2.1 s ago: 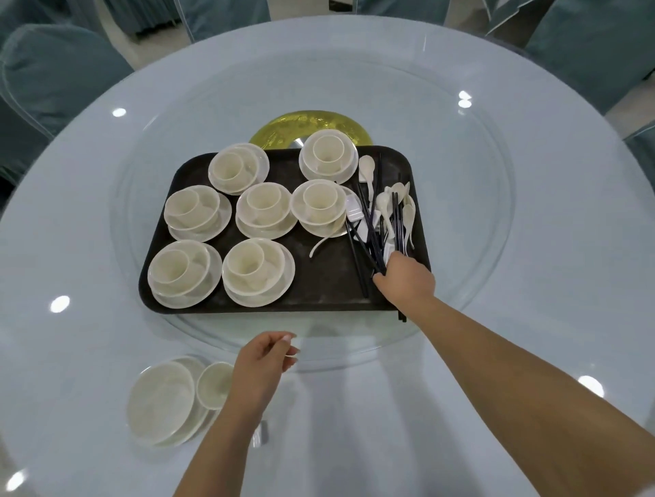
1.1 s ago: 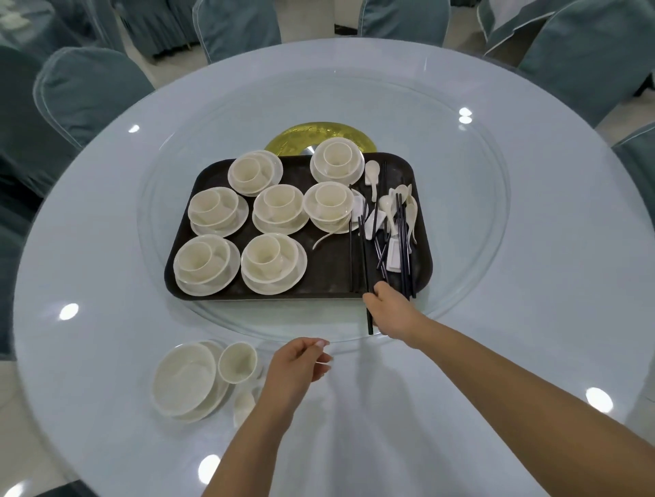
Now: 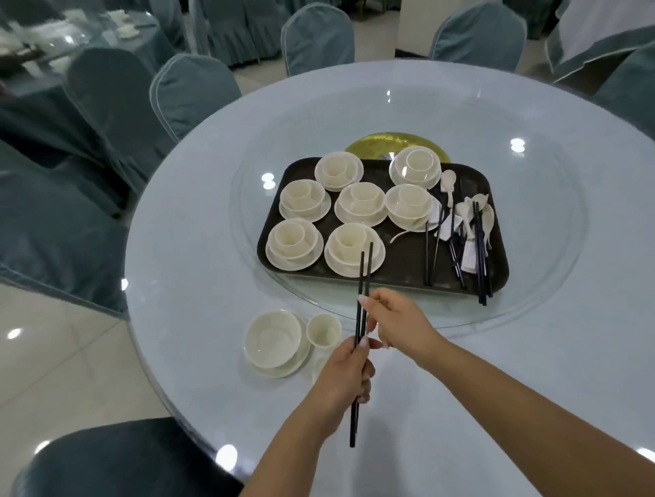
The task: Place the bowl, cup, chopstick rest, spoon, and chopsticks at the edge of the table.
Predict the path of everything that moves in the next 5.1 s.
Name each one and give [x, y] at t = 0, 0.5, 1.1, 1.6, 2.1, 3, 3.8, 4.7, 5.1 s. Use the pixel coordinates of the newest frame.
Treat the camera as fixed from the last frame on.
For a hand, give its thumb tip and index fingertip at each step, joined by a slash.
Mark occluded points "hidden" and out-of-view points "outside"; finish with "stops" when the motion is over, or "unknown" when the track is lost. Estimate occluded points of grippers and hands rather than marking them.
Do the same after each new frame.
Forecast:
pair of black chopsticks: [359, 343] [354, 362] [359, 369] [359, 390] [352, 399] [348, 399] [347, 402] [345, 387] [344, 380]
left hand: [366, 337]/[381, 351] [364, 353]/[372, 371] [365, 373]/[372, 367] [361, 404]/[362, 402] [350, 420]/[347, 420] [347, 418]/[344, 415] [345, 419]/[341, 416] [352, 388]/[341, 384] [388, 319]/[377, 311]
right hand: [360, 295]/[359, 309] [349, 322]/[351, 337] [351, 331]/[352, 345] [357, 359]/[361, 373] [350, 374]/[355, 386] [350, 372]/[355, 371] [351, 379]/[352, 369] [365, 366]/[366, 360] [441, 315]/[441, 315]

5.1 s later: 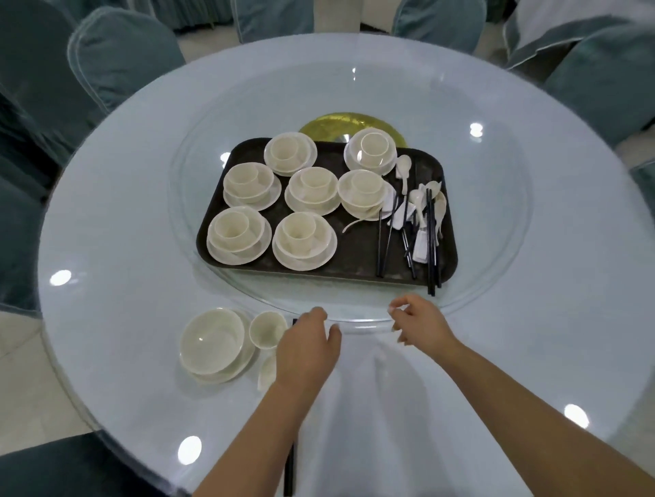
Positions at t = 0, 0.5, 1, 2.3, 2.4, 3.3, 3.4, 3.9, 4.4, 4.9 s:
white bowl on a saucer: [304, 242] [304, 242] [304, 244] [400, 321] [413, 338] [480, 362] [481, 359] [480, 356] [485, 358] [498, 351]
small white cup: [300, 231] [300, 231] [298, 231] [405, 306] [418, 323] [480, 349] [481, 347] [480, 346] [482, 344] [522, 301]
left hand: [333, 317]/[323, 308] [284, 271]/[284, 272] [281, 262]/[280, 263] [374, 332]/[362, 310] [385, 348]/[373, 325] [456, 377]/[445, 357] [456, 372]/[443, 350] [436, 357]/[438, 348] [471, 355]/[465, 331] [462, 337]/[449, 322]
right hand: [390, 309]/[389, 309] [400, 283]/[398, 286] [359, 256]/[355, 255] [434, 343]/[433, 339] [446, 361]/[445, 357] [516, 382]/[514, 380] [516, 377]/[517, 379] [529, 362]/[530, 379] [505, 345]/[500, 338] [541, 304]/[536, 298]

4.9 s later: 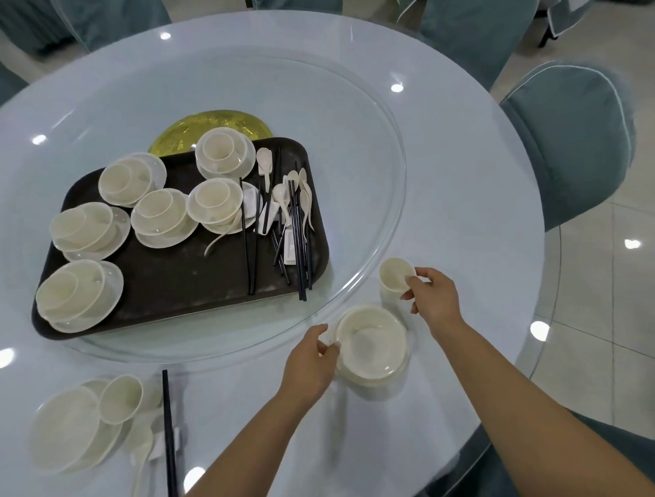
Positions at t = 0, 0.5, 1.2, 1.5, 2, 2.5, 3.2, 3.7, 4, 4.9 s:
dark tray of tableware: [184, 237] [184, 237] [197, 241] [212, 241] [237, 230] [252, 225] [270, 218] [274, 213] [272, 211] [253, 174]
glass turntable with gold center: [212, 159] [212, 159] [208, 160] [206, 162] [204, 160] [207, 163] [206, 163] [207, 162] [206, 162] [224, 129]
left hand: [336, 339]/[328, 322] [242, 321]/[230, 286] [262, 312]/[260, 274] [252, 314]/[256, 276] [157, 347]/[170, 346] [159, 358]/[151, 321] [208, 343]/[201, 302] [226, 342]/[216, 309] [230, 345]/[216, 313] [410, 430]/[412, 407]
right hand: [412, 277]/[409, 271] [407, 256]/[412, 254] [322, 295]/[323, 276] [294, 296]/[294, 278] [239, 323]/[239, 295] [250, 316]/[252, 313] [295, 296]/[296, 292] [308, 291]/[313, 296] [310, 287]/[313, 284] [511, 442]/[502, 429]

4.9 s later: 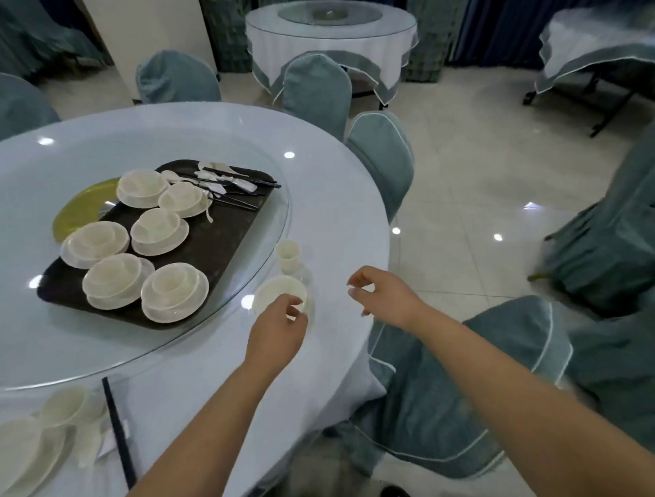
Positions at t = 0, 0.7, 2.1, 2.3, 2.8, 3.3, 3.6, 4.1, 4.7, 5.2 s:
left hand: [301, 310]/[301, 300] [486, 280]/[483, 274] [533, 186]/[532, 187] [526, 170]/[526, 172] [467, 131]/[470, 129] [389, 142]/[391, 140] [364, 160]/[364, 159] [335, 185]/[325, 187] [282, 190]/[275, 194] [261, 202]/[253, 205]
right hand: [350, 286]/[348, 286] [513, 264]/[506, 265] [550, 167]/[545, 174] [541, 153]/[538, 158] [477, 116]/[478, 120] [397, 128]/[400, 129] [363, 132]/[364, 135] [329, 162]/[331, 167] [280, 172]/[277, 178] [255, 187]/[249, 184]

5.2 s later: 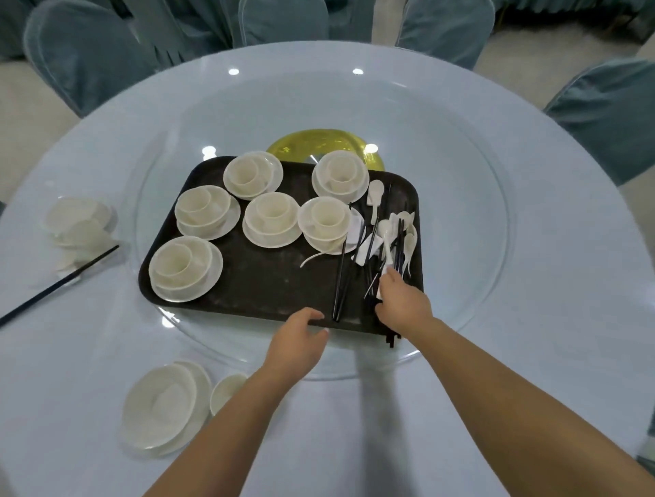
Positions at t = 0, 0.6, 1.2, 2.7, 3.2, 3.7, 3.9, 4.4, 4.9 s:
white chopstick rest: [384, 283] [388, 266] [333, 343] [244, 449] [248, 435] [247, 433] [246, 434] stops
left hand: [324, 328]/[322, 315] [330, 329]/[331, 320] [308, 358]/[313, 353] [214, 463]/[219, 453] [193, 437]/[204, 448] [174, 445]/[191, 454] [168, 462]/[186, 467] [214, 466]/[222, 480] [312, 403]/[321, 411]
right hand: [382, 304]/[385, 292] [393, 280]/[391, 277] [356, 337]/[354, 320] [262, 445]/[265, 462] [269, 426]/[276, 446] [269, 425]/[277, 443] [268, 426]/[277, 443] [282, 426]/[294, 441] [392, 311]/[410, 307]

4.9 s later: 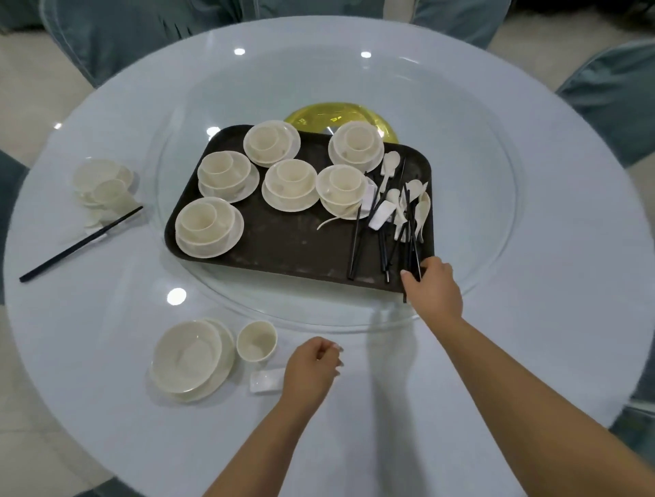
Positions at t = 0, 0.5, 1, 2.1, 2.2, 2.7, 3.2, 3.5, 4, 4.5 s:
pair of black chopsticks: [412, 246] [410, 249] [411, 258] [360, 315] [355, 318] [335, 329] [296, 345] [293, 355] [291, 383] [292, 405]
left hand: [331, 347]/[340, 354] [342, 335]/[350, 340] [342, 344]/[352, 349] [364, 341]/[371, 345] [358, 347]/[367, 350] [328, 372]/[338, 370] [290, 394]/[302, 389] [286, 409]/[297, 402] [283, 433]/[291, 428] [281, 445]/[280, 436]
right hand: [406, 269]/[422, 267] [405, 271]/[417, 275] [412, 286]/[412, 283] [354, 367]/[360, 361] [351, 370]/[357, 368] [336, 298]/[334, 301] [283, 301]/[286, 297] [281, 305]/[282, 306] [280, 374]/[280, 371] [290, 400]/[295, 395]

